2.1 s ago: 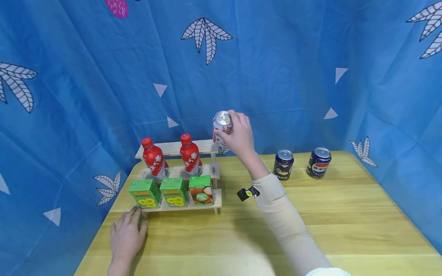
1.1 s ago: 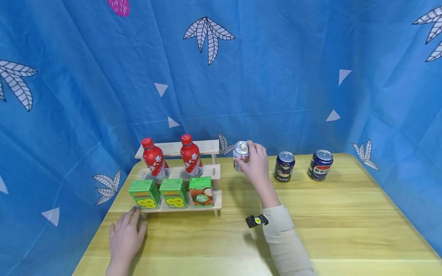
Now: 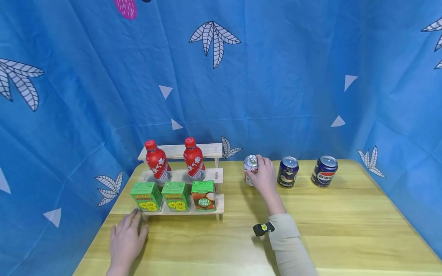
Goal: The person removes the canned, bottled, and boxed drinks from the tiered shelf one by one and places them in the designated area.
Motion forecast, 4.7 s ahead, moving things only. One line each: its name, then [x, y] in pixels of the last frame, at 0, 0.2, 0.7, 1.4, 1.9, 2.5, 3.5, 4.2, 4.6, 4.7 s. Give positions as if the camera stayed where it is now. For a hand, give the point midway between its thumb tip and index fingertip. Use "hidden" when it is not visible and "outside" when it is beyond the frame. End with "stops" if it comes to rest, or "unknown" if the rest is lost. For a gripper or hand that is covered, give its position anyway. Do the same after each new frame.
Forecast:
right hand: [252, 163] [253, 164] [255, 164] [256, 158] [251, 153] [234, 154] [202, 151] [193, 155] stops

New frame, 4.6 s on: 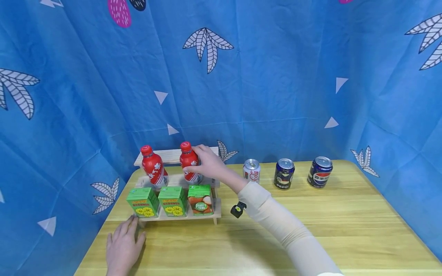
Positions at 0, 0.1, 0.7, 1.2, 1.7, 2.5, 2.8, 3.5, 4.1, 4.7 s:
red drink bottle: [190, 163] [190, 164] [192, 163] [201, 162] [217, 160] [247, 168] [257, 173] [285, 184] [309, 190] [317, 190]
right hand: [189, 159] [189, 159] [191, 160] [199, 158] [215, 157] [245, 165] [256, 170] [285, 181] [308, 185] [316, 185]

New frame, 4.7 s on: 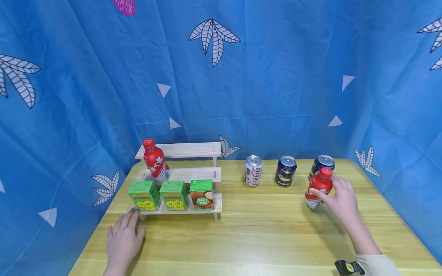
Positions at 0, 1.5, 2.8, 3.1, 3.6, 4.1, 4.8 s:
right hand: [318, 184] [317, 180] [296, 162] [279, 162] [247, 164] [222, 165] [191, 164]

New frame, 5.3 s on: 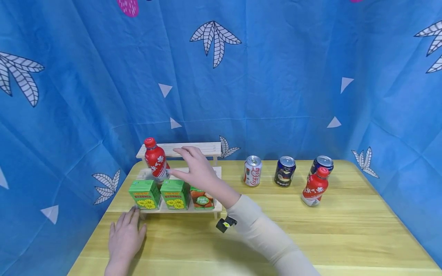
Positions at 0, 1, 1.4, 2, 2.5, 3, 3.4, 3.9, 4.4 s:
red drink bottle: [156, 160] [156, 160] [155, 159] [155, 160] [157, 160] [167, 159] [176, 158] [193, 157] [210, 158]
right hand: [174, 160] [159, 153] [156, 155] [155, 155] [158, 156] [167, 155] [176, 154] [191, 153] [208, 154]

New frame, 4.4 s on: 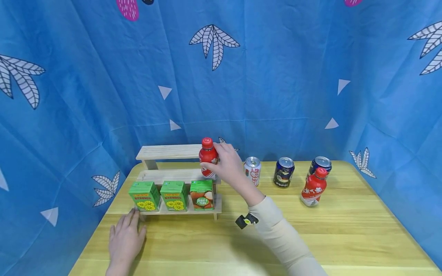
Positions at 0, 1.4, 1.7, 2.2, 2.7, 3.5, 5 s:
red drink bottle: [209, 159] [250, 174] [256, 178] [262, 182] [267, 185] [271, 186] [271, 186]
right hand: [207, 155] [248, 170] [254, 174] [261, 177] [267, 179] [273, 180] [263, 171]

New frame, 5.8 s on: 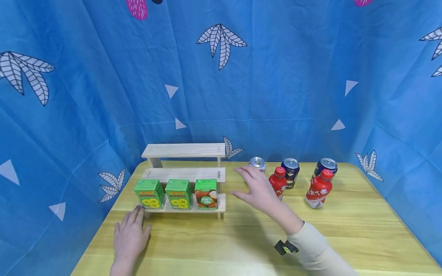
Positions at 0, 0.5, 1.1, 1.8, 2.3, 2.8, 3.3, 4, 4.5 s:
green and brown drink carton: [207, 194] [207, 194] [205, 194] [205, 195] [208, 197] [222, 196] [239, 198] [266, 203] [286, 206]
right hand: [234, 180] [217, 187] [205, 188] [203, 191] [205, 195] [218, 195] [235, 196] [262, 199] [281, 203]

